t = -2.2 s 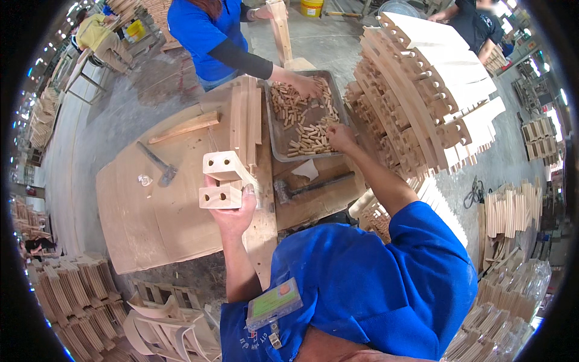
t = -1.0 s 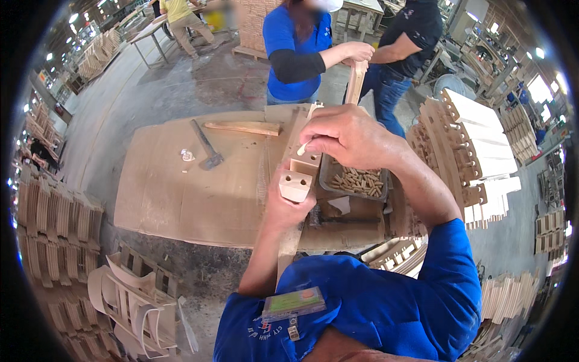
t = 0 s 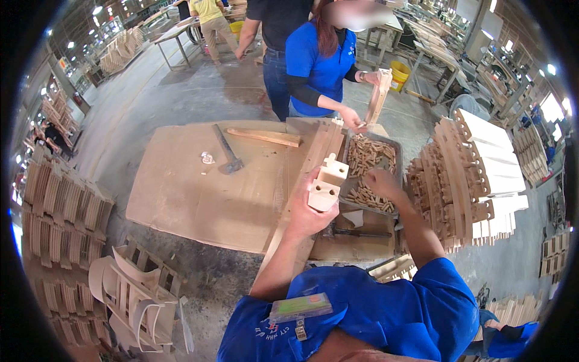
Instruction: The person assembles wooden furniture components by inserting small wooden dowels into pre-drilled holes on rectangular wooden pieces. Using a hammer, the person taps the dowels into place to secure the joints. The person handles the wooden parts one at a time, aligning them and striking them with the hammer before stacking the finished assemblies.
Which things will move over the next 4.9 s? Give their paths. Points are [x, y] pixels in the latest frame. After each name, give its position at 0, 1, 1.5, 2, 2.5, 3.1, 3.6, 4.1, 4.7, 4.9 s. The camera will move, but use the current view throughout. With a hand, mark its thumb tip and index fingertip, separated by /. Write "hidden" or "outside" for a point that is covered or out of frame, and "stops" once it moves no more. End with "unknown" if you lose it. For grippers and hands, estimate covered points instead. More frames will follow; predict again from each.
small wooden dowel: hidden [352, 150] [345, 164] [342, 159] [340, 162] [350, 157] [341, 155] [345, 155] [351, 155] [353, 156]
right hand: [371, 179]/[375, 178] [363, 145]/[355, 144] [351, 162]/[347, 157] [342, 160]/[344, 152] [365, 193]/[366, 192] [378, 178]/[381, 176] [353, 185]/[347, 176] [357, 189]/[342, 182] [342, 187]/[347, 181] [342, 187]/[348, 185]

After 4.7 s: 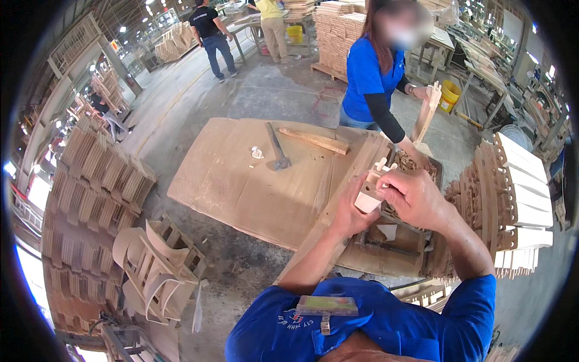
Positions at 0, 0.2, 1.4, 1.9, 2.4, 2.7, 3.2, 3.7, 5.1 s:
pair of curved wooden rails: [371, 192] [373, 194] [365, 189] [360, 188] [359, 199] [362, 202] [367, 205] [362, 187] [352, 185]
black rubber mallet: [375, 243] [375, 243] [375, 243] [375, 243] [375, 243] [375, 243] [375, 243] [375, 243] [390, 237]
small wooden dowel: [381, 164] [383, 165] [369, 165] [362, 162] hidden hidden hidden [364, 162] [353, 160]
small wooden dowel: [393, 168] [395, 169] [380, 169] [374, 166] hidden hidden hidden [376, 166] [365, 162]
small wooden dowel: [379, 191] [378, 191] [369, 191] [365, 188] [369, 190] [369, 190] [369, 189] [369, 188] [357, 183]
small wooden dowel: hidden hidden hidden [410, 166] [362, 182] [360, 183] [356, 183] [354, 184] [341, 179]
left hand: [376, 207]/[369, 171] [377, 208]/[369, 172] [371, 206]/[358, 175] [367, 205]/[357, 179] [372, 205]/[364, 179] [378, 202]/[367, 180] [383, 208]/[373, 179] [370, 203]/[357, 173] [362, 200]/[348, 174]
right hand: [382, 194]/[387, 189] [382, 194]/[387, 193] [402, 203]/[401, 202] [417, 163]/[413, 161] [370, 184]/[369, 177] [364, 185]/[370, 177] [366, 191]/[375, 184] [405, 188]/[409, 187] [385, 239]/[384, 246]

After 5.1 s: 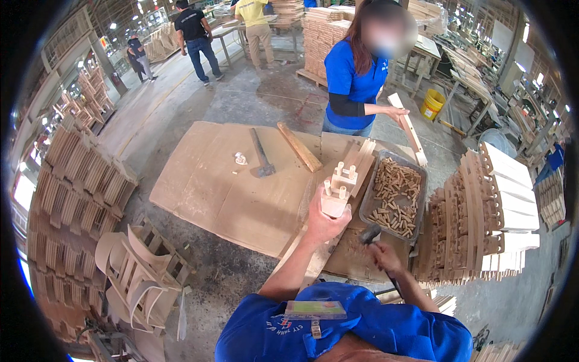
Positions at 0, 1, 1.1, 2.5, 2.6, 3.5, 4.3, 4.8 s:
pair of curved wooden rails: [338, 194] [338, 195] [340, 196] [348, 194] [350, 196] [346, 200] [334, 187] [338, 190]
black rubber mallet: [375, 244] [397, 155] [402, 154] [408, 146] [431, 125] [366, 164] [431, 134] [386, 170]
small wooden dowel: [339, 168] [341, 167] [343, 169] [352, 168] [355, 170] hidden [334, 161] [338, 166]
small wooden dowel: [352, 171] [352, 171] [354, 173] [364, 174] [367, 176] hidden [346, 163] [350, 168]
small wooden dowel: [343, 192] [343, 192] [345, 193] [356, 189] [358, 192] [357, 189] [340, 178] [346, 184]
small wooden dowel: [327, 187] [328, 188] [330, 189] [341, 184] [344, 187] [342, 183] [326, 175] [331, 180]
left hand: [348, 209]/[334, 182] [349, 212]/[339, 184] [349, 211]/[340, 184] [350, 210]/[341, 179] [353, 211]/[344, 179] [354, 211]/[350, 187] [343, 200]/[327, 172] [345, 201]/[331, 174]
right hand: [370, 245]/[369, 253] [409, 173]/[409, 187] [407, 169]/[407, 181] [406, 163]/[404, 159] [430, 138]/[418, 139] [376, 176]/[382, 173] [429, 148]/[412, 151] [389, 184]/[387, 183]

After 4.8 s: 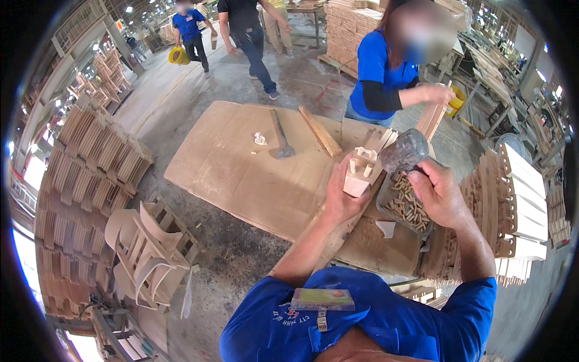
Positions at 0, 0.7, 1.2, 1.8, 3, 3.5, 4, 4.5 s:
pair of curved wooden rails: [359, 176] [360, 183] [366, 176] [366, 174] [365, 189] [350, 190] [348, 189] [344, 189]
black rubber mallet: [410, 158] [393, 157] [405, 161] [401, 107] [386, 163] [386, 168] [379, 167] [379, 167]
left hand: [365, 188]/[353, 159] [367, 192]/[358, 160] [371, 191]/[358, 156] [370, 188]/[360, 154] [373, 194]/[363, 157] [366, 195]/[359, 173] [365, 190]/[361, 178] [364, 191]/[357, 175]
right hand: [412, 172]/[410, 172] [403, 175]/[408, 175] [412, 181]/[411, 171] [408, 134]/[410, 129] [398, 182]/[405, 177] [392, 191]/[396, 181] [385, 190]/[390, 177] [389, 192]/[390, 178]

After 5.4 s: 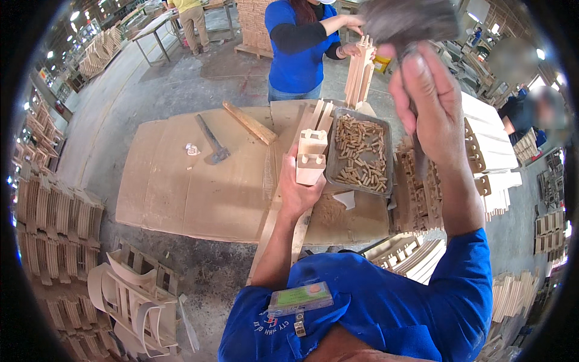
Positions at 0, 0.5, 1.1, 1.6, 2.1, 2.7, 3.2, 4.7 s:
pair of curved wooden rails: [311, 159] [303, 158] [294, 159] [262, 180] [255, 227] [272, 212] [274, 181] [270, 180]
black rubber mallet: [409, 32] [389, 70] [357, 182] [354, 202] [338, 208] [309, 188] [307, 173] [302, 128]
small wooden dowel: [308, 134] [300, 132] [292, 129] hidden hidden hidden hidden hidden
small wooden dowel: [321, 136] [313, 133] [306, 131] hidden hidden hidden hidden hidden
small wooden dowel: [318, 161] [310, 157] [299, 154] hidden hidden hidden hidden hidden
small wooden dowel: [305, 160] [296, 157] [284, 152] hidden hidden hidden hidden hidden
left hand: [318, 173]/[298, 143] [319, 173]/[297, 142] [310, 187]/[295, 168] [258, 179]/[257, 177] [250, 207]/[262, 196] [265, 202]/[281, 202] [304, 195]/[270, 169] [298, 193]/[278, 169]
right hand: [383, 81]/[378, 82] [364, 115]/[360, 110] [357, 193]/[351, 197] [354, 215]/[352, 215] [341, 223]/[337, 212] [299, 226]/[301, 191] [306, 195]/[304, 181] [319, 149]/[320, 147]

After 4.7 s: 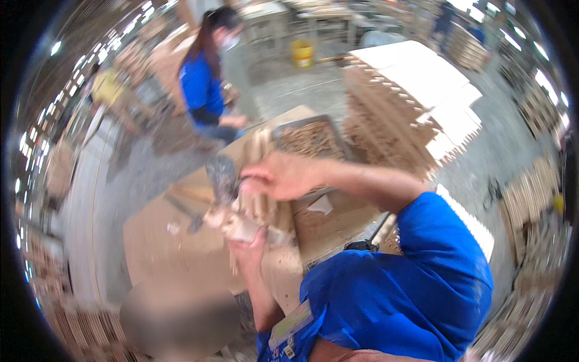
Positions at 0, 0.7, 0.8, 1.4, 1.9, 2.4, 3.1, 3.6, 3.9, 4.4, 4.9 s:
pair of curved wooden rails: [240, 226] [308, 119] [362, 89] [428, 68] [427, 75] stops
black rubber mallet: [226, 179] [364, 241] [366, 243] [388, 246] [388, 248] [373, 240] [358, 232] [358, 230] [341, 219] hidden hidden
pair of curved wooden rails: [261, 149] [261, 149] [261, 149] [261, 149] [261, 149] [261, 149] [261, 149] [264, 161] [264, 165] [243, 208] [301, 155]
left hand: [267, 227]/[241, 214] [324, 168]/[302, 138] [376, 141]/[353, 97] [423, 73]/[427, 45] [426, 88]/[423, 53] [288, 121]/[274, 99] [257, 203]/[237, 195] [280, 175]/[251, 155] [276, 174]/[253, 165] [259, 228]/[229, 215] [317, 214]/[275, 177]
right hand: [247, 190]/[252, 185] [369, 248]/[369, 246] [370, 249]/[370, 246] [391, 252]/[391, 253] [391, 251]/[391, 251] [377, 247]/[378, 244] [361, 241]/[362, 237] [358, 238]/[361, 231] [343, 223]/[338, 213] [316, 225]/[311, 212] [296, 197]/[288, 175]

